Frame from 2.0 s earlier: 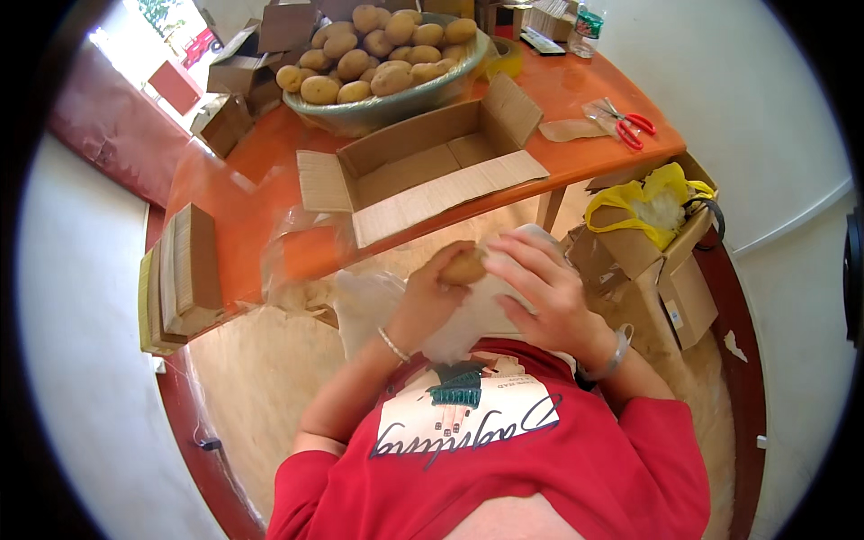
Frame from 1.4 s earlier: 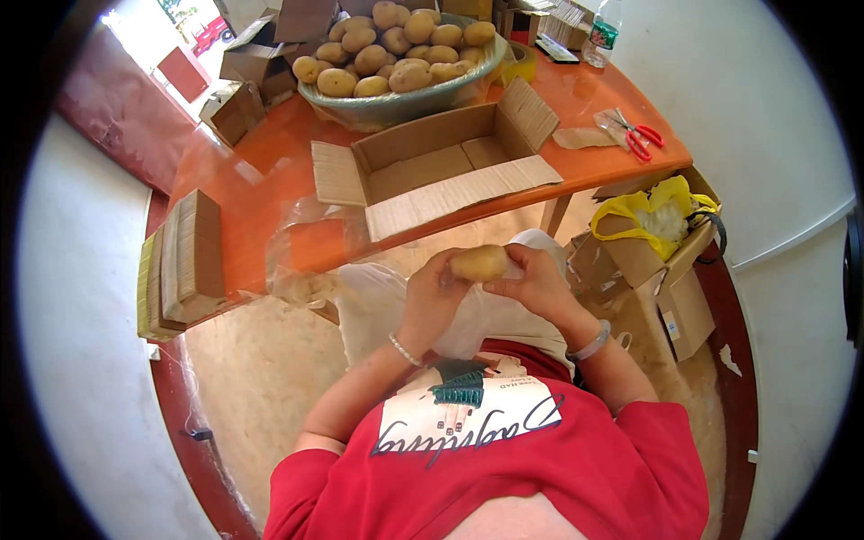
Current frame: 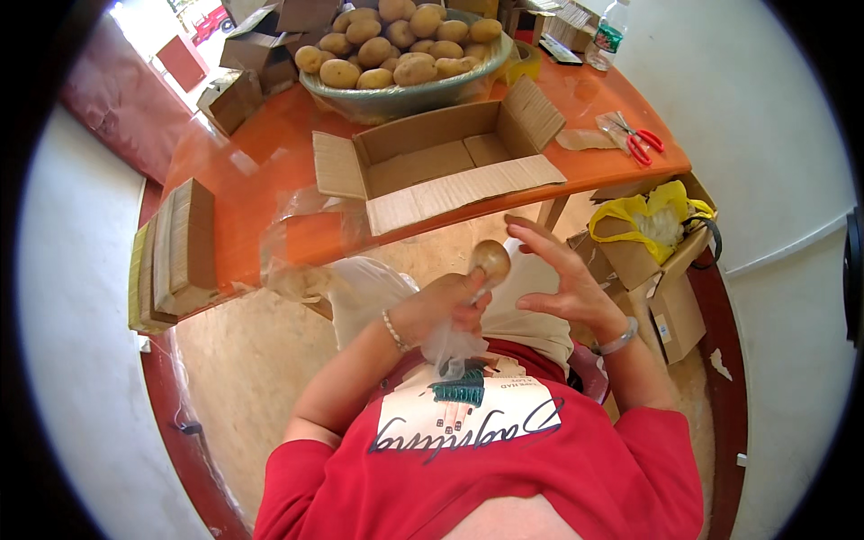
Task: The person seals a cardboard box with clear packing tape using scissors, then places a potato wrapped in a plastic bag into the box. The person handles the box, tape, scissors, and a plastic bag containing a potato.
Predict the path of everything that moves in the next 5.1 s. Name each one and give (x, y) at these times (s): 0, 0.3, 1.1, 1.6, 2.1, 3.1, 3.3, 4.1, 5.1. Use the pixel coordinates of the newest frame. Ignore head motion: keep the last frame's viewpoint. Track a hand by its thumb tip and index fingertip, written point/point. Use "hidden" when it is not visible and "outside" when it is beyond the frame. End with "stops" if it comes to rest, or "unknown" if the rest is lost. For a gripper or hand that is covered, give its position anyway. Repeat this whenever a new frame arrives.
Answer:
potato wrapped in clear plastic bag: (489, 262) (499, 274) (486, 262) (490, 269) (482, 278) (461, 291) (459, 293) (456, 292) (469, 289)
left hand: (480, 263)/(479, 310) (489, 289)/(485, 322) (488, 277)/(476, 249) (475, 280)/(474, 246) (456, 274)/(461, 259) (451, 307)/(447, 263) (458, 310)/(453, 270) (443, 287)/(461, 279) (456, 301)/(456, 262)
right hand: (516, 296)/(510, 242) (497, 295)/(486, 250) (501, 238)/(483, 264) (491, 292)/(487, 249) (481, 288)/(476, 263) (466, 324)/(463, 278) (463, 322)/(461, 274) (480, 289)/(473, 272) (472, 311)/(469, 271)

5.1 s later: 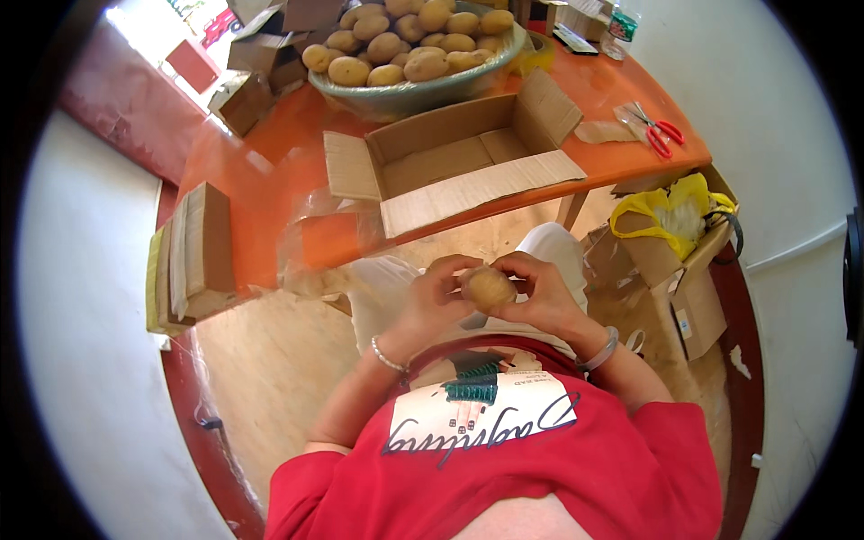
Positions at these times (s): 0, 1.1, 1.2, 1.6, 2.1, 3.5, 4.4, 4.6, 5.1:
potato wrapped in clear plastic bag: (489, 289) (501, 280) (498, 281) (494, 299) (486, 295) (404, 169) stops
left hand: (475, 301)/(475, 262) (475, 293)/(480, 266) (466, 289)/(475, 269) (467, 299)/(477, 280) (485, 315)/(470, 268) (415, 229)/(418, 209) (413, 223)/(415, 206) stops
right hand: (491, 311)/(488, 270) (516, 295)/(496, 264) (513, 297)/(495, 263) (506, 318)/(485, 275) (493, 320)/(481, 270) (399, 169)/(409, 172) (401, 172)/(413, 158) (409, 175)/(409, 149) (416, 156)/(414, 138)

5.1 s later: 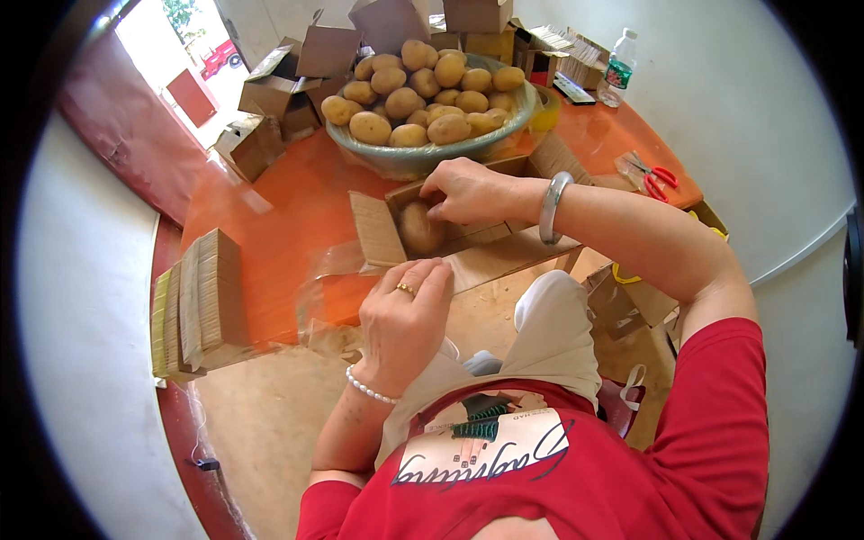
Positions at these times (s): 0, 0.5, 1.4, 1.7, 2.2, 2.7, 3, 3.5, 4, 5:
potato wrapped in clear plastic bag: (423, 227) (414, 230) (429, 239) hidden hidden hidden hidden (470, 219) (467, 226) (490, 179)
left hand: (442, 286)/(442, 267) (447, 296)/(442, 267) (424, 284)/(440, 258) (433, 275)/(439, 257) (425, 281)/(440, 257) (426, 291)/(442, 251) (430, 292)/(445, 252) (433, 293)/(442, 258) (449, 303)/(448, 261) (501, 185)/(498, 187)
right hand: (436, 217)/(431, 198) (425, 238)/(416, 217) (451, 249)/(426, 242) (455, 249)/(438, 255) (498, 224)/(468, 241) (471, 229)/(456, 237) (474, 236)/(458, 238) (483, 208)/(475, 197) (484, 220)/(476, 214) (501, 205)/(483, 169)

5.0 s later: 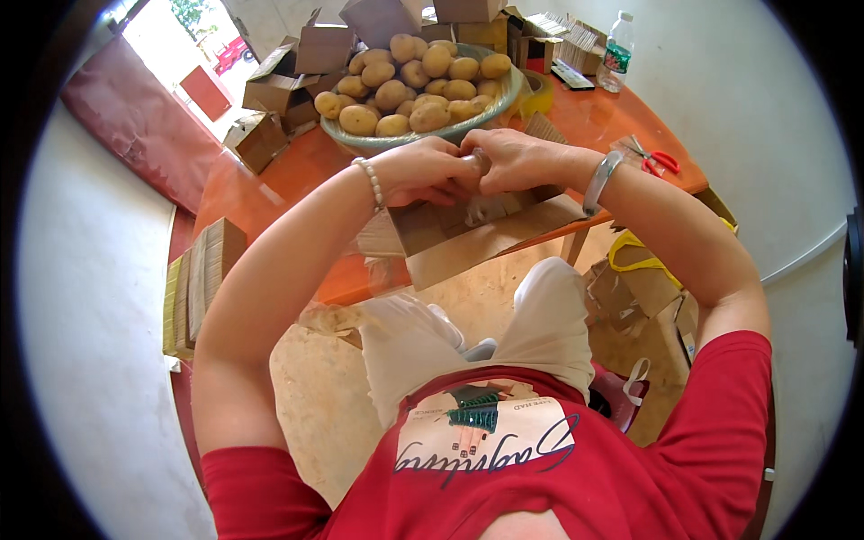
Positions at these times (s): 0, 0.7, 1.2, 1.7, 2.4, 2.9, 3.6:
potato wrapped in clear plastic bag: (474, 165) (518, 185) stops
empty thin translucent plastic bag: hidden hidden hidden hidden hidden (687, 238) (523, 321)
left hand: (479, 169)/(480, 172) (510, 189)/(493, 182) (513, 191)/(511, 168) (519, 188)/(507, 147) (472, 351)/(480, 331) (517, 353)/(528, 326) (468, 310)/(472, 297)
right hand: (482, 190)/(467, 155) (553, 154)/(555, 135) (549, 153)/(550, 140) (617, 158)/(612, 152) (686, 256)/(685, 254) (696, 230)/(694, 241) (583, 323)/(579, 319)

